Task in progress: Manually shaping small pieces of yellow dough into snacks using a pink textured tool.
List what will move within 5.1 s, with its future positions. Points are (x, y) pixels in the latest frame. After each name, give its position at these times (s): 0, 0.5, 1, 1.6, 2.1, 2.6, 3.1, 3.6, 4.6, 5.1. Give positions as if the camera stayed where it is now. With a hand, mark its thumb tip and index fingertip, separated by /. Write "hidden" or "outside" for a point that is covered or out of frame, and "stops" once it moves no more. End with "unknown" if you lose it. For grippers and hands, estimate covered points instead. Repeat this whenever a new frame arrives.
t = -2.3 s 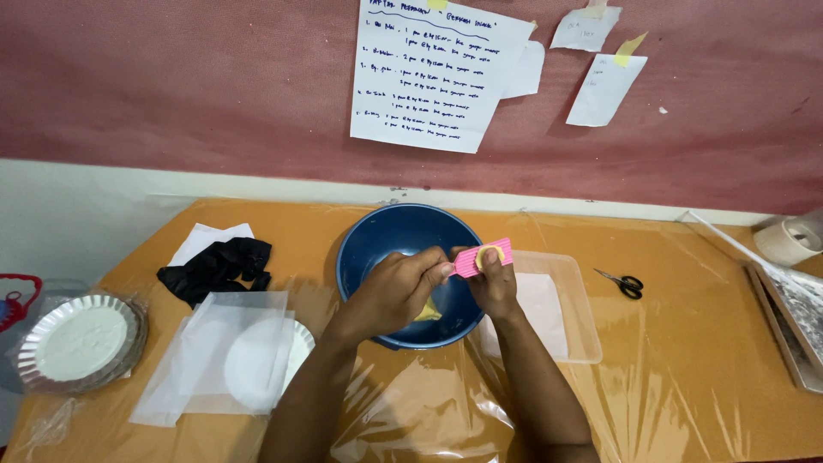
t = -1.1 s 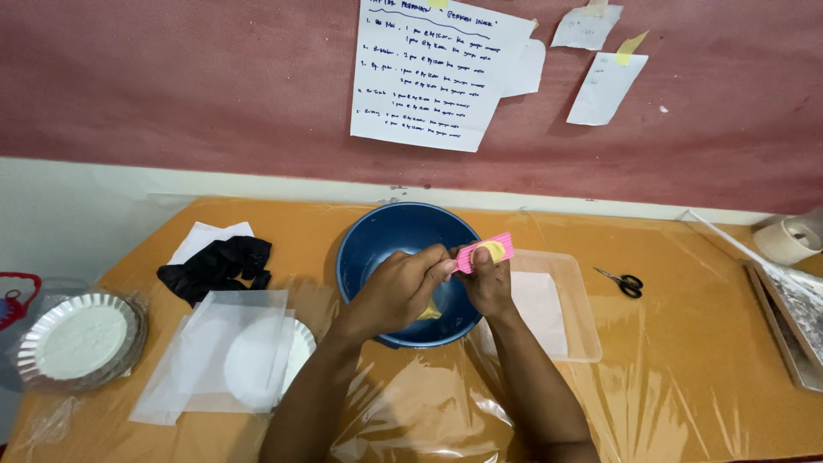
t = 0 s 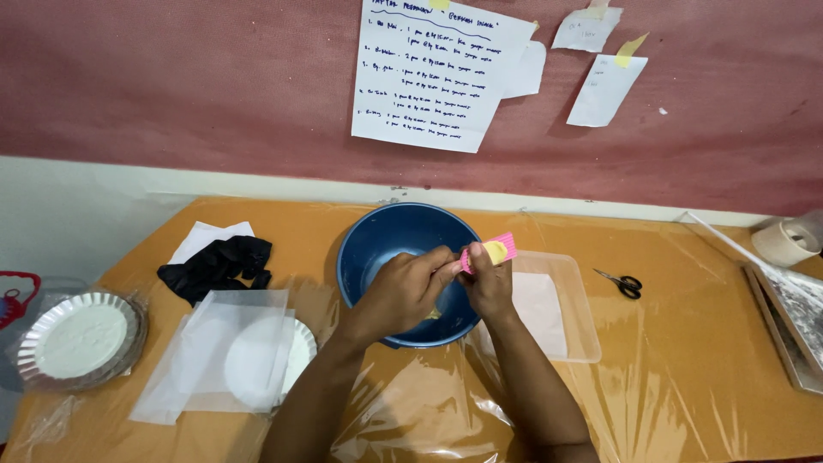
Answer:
right hand: (473, 240)/(465, 268) (475, 243)/(467, 266) (471, 250)/(460, 265) (464, 261)/(450, 273) (471, 252)/(464, 273) (473, 244)/(469, 271) (471, 252)/(469, 277) (490, 258)/(473, 271) (477, 238)/(495, 213) (487, 238)/(482, 229)

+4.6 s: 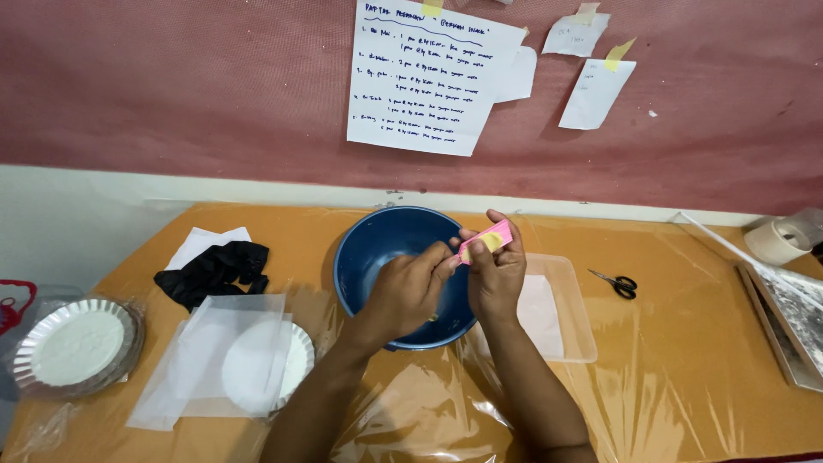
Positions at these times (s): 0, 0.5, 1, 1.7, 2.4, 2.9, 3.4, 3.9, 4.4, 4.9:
pink ridged plastic paddle: (475, 246) (474, 249) (458, 223) (432, 244) (427, 256) (424, 258) (423, 248) (422, 244) (420, 251) (420, 251)
small piece of yellow dough: (490, 240) (486, 245) (462, 214) (431, 242) (425, 256) (423, 258) (420, 245) (418, 241) (415, 249) (417, 250)
left hand: (454, 258)/(448, 273) (452, 256)/(445, 276) (443, 245)/(448, 257) (432, 261)/(427, 219) (427, 284)/(425, 245) (422, 264)/(423, 245) (431, 252)/(426, 220) (436, 260)/(428, 221) (430, 250)/(423, 231) (425, 239)/(423, 217)
right hand: (472, 240)/(489, 215) (482, 240)/(477, 231) (458, 249)/(453, 236) (453, 259)/(438, 250) (451, 269)/(430, 262) (445, 271)/(425, 263) stops

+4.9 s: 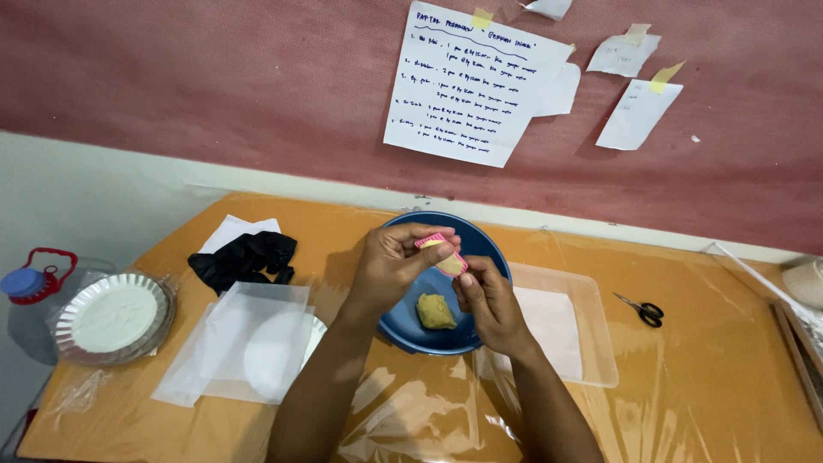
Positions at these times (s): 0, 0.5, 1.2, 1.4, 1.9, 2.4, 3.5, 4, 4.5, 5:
small piece of yellow dough: (445, 258) (444, 256) (453, 249) (454, 249) (435, 229) (451, 248) (452, 252) (452, 250) (448, 249) (442, 248)
left hand: (455, 249)/(455, 227) (449, 241)/(451, 224) (444, 238)/(443, 225) (449, 244)/(446, 224) (459, 237)/(451, 211) (452, 237)/(445, 229) (438, 232)/(443, 228) (449, 239)/(453, 241) (449, 228)/(450, 257) (450, 237)/(424, 269)
right hand: (467, 276)/(449, 268) (468, 275)/(449, 266) (478, 268)/(461, 261) (480, 267)/(461, 259) (477, 265)/(467, 251) (477, 267)/(460, 257) (483, 267)/(462, 262) (479, 267)/(461, 260) (474, 273)/(459, 281) (475, 275)/(459, 284)

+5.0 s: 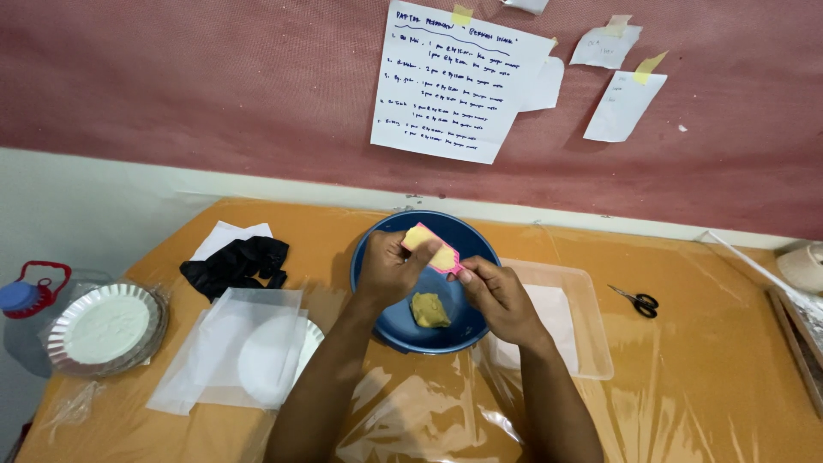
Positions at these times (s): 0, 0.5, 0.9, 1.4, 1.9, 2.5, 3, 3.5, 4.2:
left hand: (438, 235)/(412, 268) (441, 234)/(421, 270) (444, 242)/(422, 271) (451, 248)/(434, 262) (455, 256)/(442, 259) (459, 251)/(455, 254) (454, 247)/(452, 257) (453, 248)/(449, 257) (460, 247)/(457, 232)

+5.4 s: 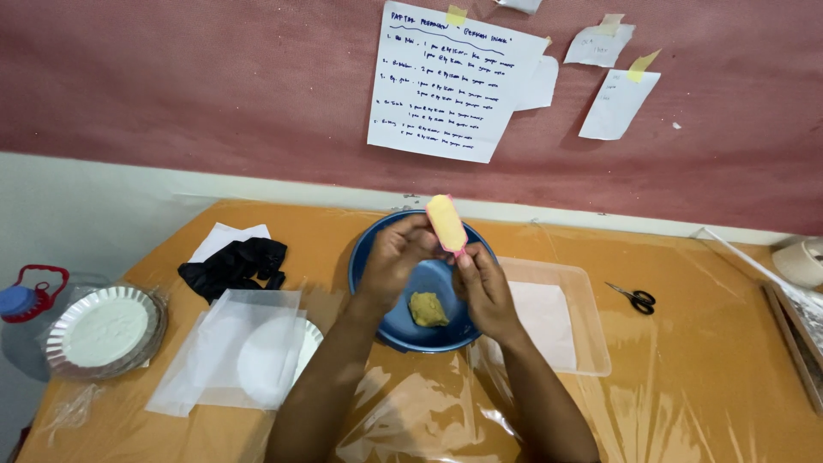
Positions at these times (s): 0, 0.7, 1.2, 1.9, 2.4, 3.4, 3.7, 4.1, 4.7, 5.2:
pink ridged plastic paddle: (451, 235) (437, 286) (439, 288) (410, 262) (435, 267) (454, 264) (452, 265) (454, 261) (458, 266) (460, 263)
small piece of yellow dough: (446, 224) (444, 284) (449, 287) (419, 258) (443, 260) (466, 260) (462, 261) (467, 254) (470, 260) (473, 258)
left hand: (444, 235)/(448, 227) (426, 297)/(447, 274) (430, 299)/(450, 289) (409, 269)/(418, 260) (429, 290)/(440, 255) (426, 276)/(435, 282) (426, 279)/(436, 285) (426, 279)/(437, 281) (427, 286)/(436, 270) (427, 287)/(433, 271)
right hand: (467, 258)/(448, 265) (468, 265)/(468, 286) (478, 264)/(470, 292) (454, 275)/(442, 264) (479, 252)/(458, 243) (500, 239)/(467, 255) (493, 244)/(467, 255) (501, 249)/(483, 237) (445, 267)/(489, 226) (449, 265)/(498, 217)

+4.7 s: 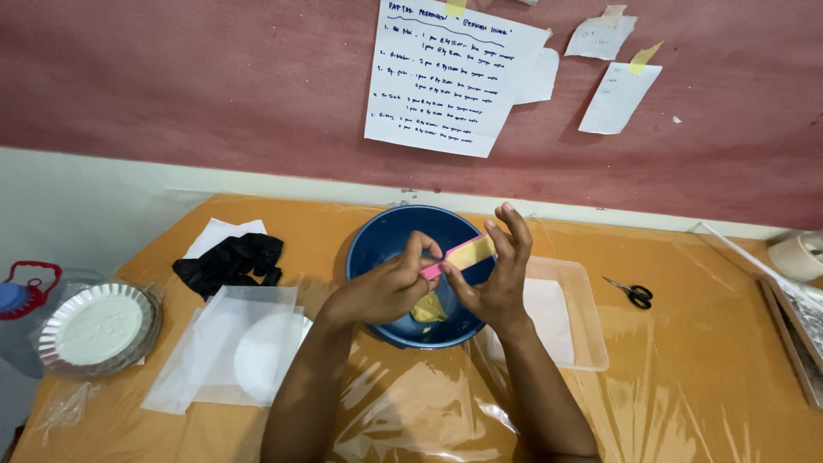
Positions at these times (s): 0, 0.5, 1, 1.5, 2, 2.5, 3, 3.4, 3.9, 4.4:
pink ridged plastic paddle: (457, 260) (458, 256) (455, 256) (452, 261) (445, 256) (440, 257) (436, 258) stops
left hand: (425, 279)/(434, 264) (425, 281)/(431, 265) (422, 286)/(430, 267) (416, 289)/(428, 272) (406, 284)/(417, 268) (402, 283)/(412, 268) (399, 282)/(410, 269) (395, 276)/(407, 263) stops
right hand: (443, 261)/(487, 219) (447, 258)/(497, 210) (436, 258)/(506, 200) (425, 270)/(500, 200) (439, 259)/(512, 192) (430, 275)/(497, 197) (438, 264)/(502, 192) (451, 257)/(505, 191) (459, 256)/(490, 200) (451, 258)/(482, 207)

